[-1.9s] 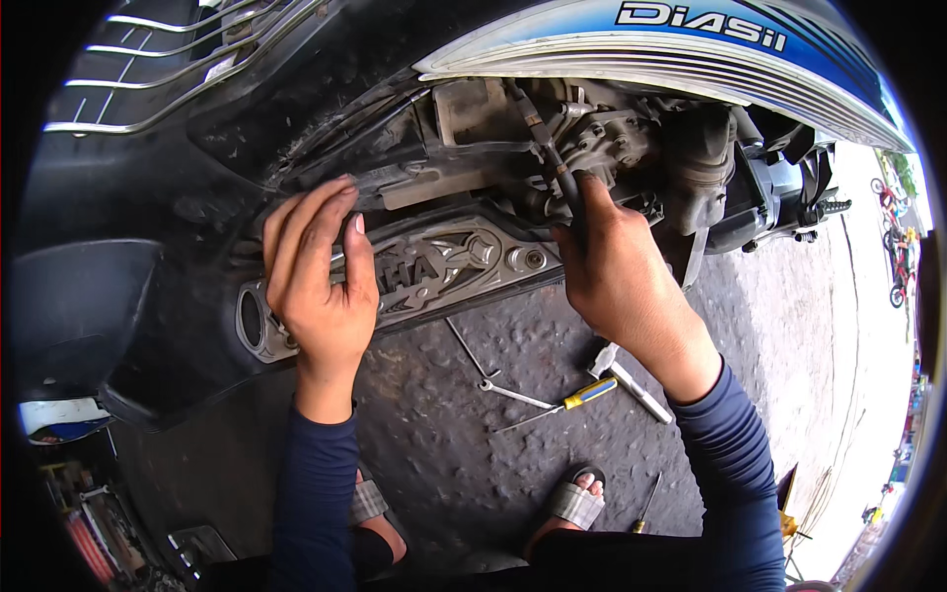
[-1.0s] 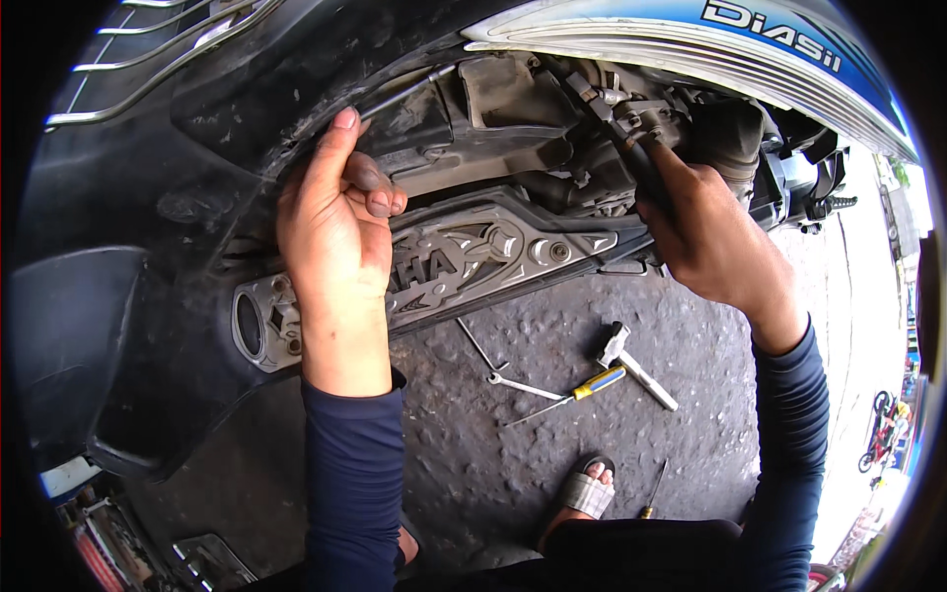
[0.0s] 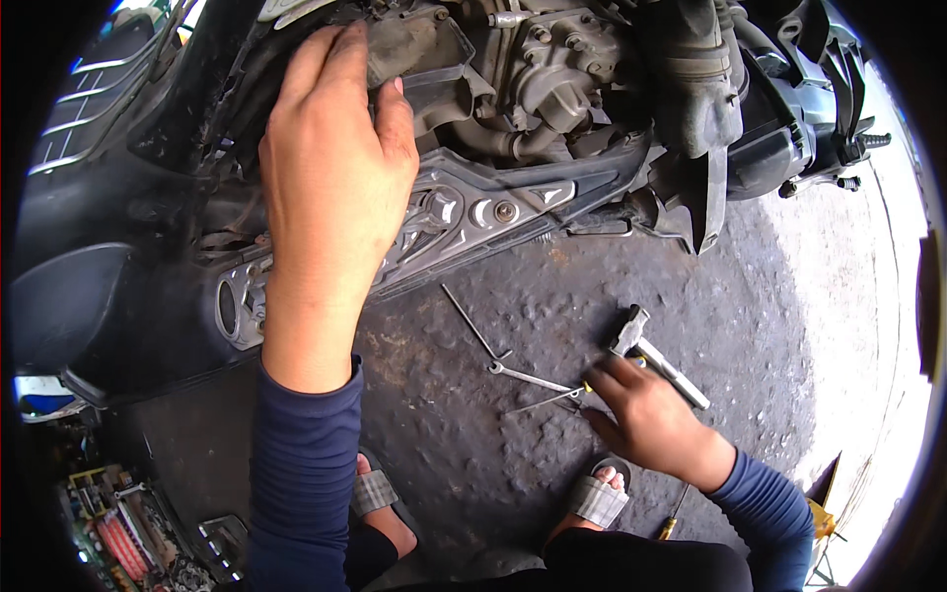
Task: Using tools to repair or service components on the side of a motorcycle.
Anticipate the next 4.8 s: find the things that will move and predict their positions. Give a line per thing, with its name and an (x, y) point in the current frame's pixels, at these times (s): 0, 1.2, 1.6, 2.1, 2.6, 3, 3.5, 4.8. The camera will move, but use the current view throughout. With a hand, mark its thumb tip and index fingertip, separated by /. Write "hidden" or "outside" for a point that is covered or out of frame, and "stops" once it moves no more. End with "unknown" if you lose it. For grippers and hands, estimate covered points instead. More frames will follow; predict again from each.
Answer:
black cable with metal end: hidden hidden hidden (296, 68) (295, 72) (308, 48) (303, 50) (313, 57)
left hand: (386, 79)/(362, 36) (248, 164)/(250, 139) (229, 129)/(252, 119) (242, 116)/(252, 122) (245, 125)/(265, 114) (272, 90)/(293, 91) (269, 93)/(295, 91) (257, 105)/(277, 99)
right hand: (595, 414)/(589, 380) outside outside outside outside outside outside outside

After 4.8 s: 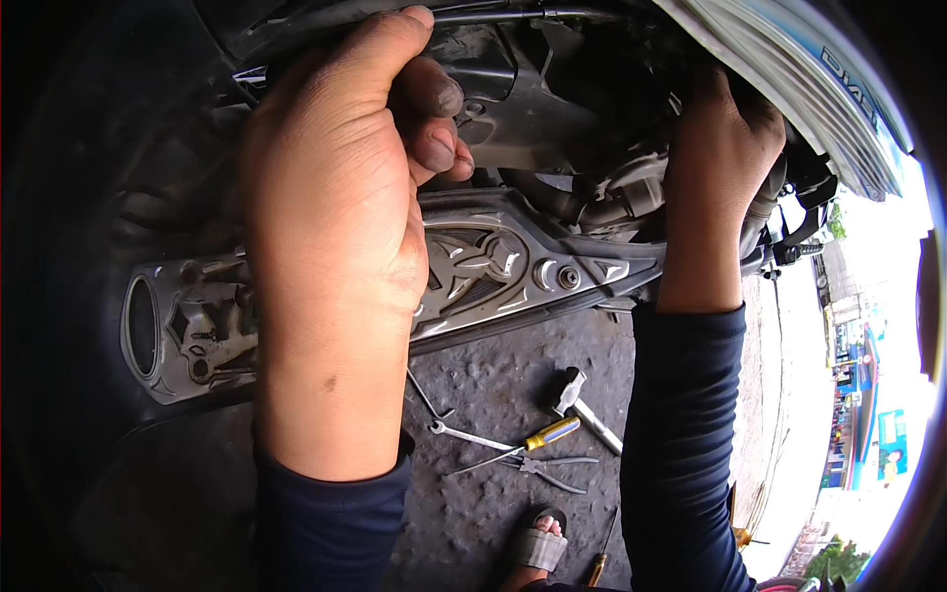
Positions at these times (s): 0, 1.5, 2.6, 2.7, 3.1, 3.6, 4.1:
left hand: (397, 14)/(404, 28) (591, 26)/(599, 5) (598, 39)/(618, 21) (589, 35)/(609, 17) (579, 30)/(585, 10) (585, 29)/(594, 11) (590, 24)/(586, 4)
right hand: (705, 54)/(708, 38) (656, 14)/outside (703, 55)/(702, 25) (702, 59)/(697, 26) (680, 51)/(688, 26) (692, 43)/(700, 23) (689, 27)/outside

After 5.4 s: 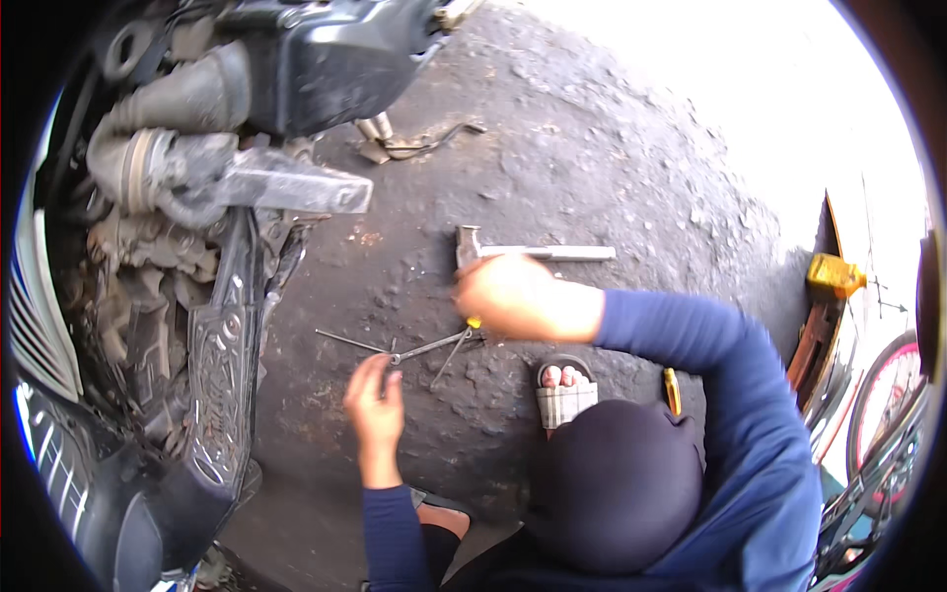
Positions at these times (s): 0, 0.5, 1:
black-handled long-nose pliers: (488, 336) (488, 336) (578, 300)
left hand: (383, 375)/(371, 360) (417, 375)/(411, 379) (390, 407)/(381, 403)
right hand: (492, 331)/(482, 317) (565, 313)/(559, 281) (601, 334)/(604, 328)

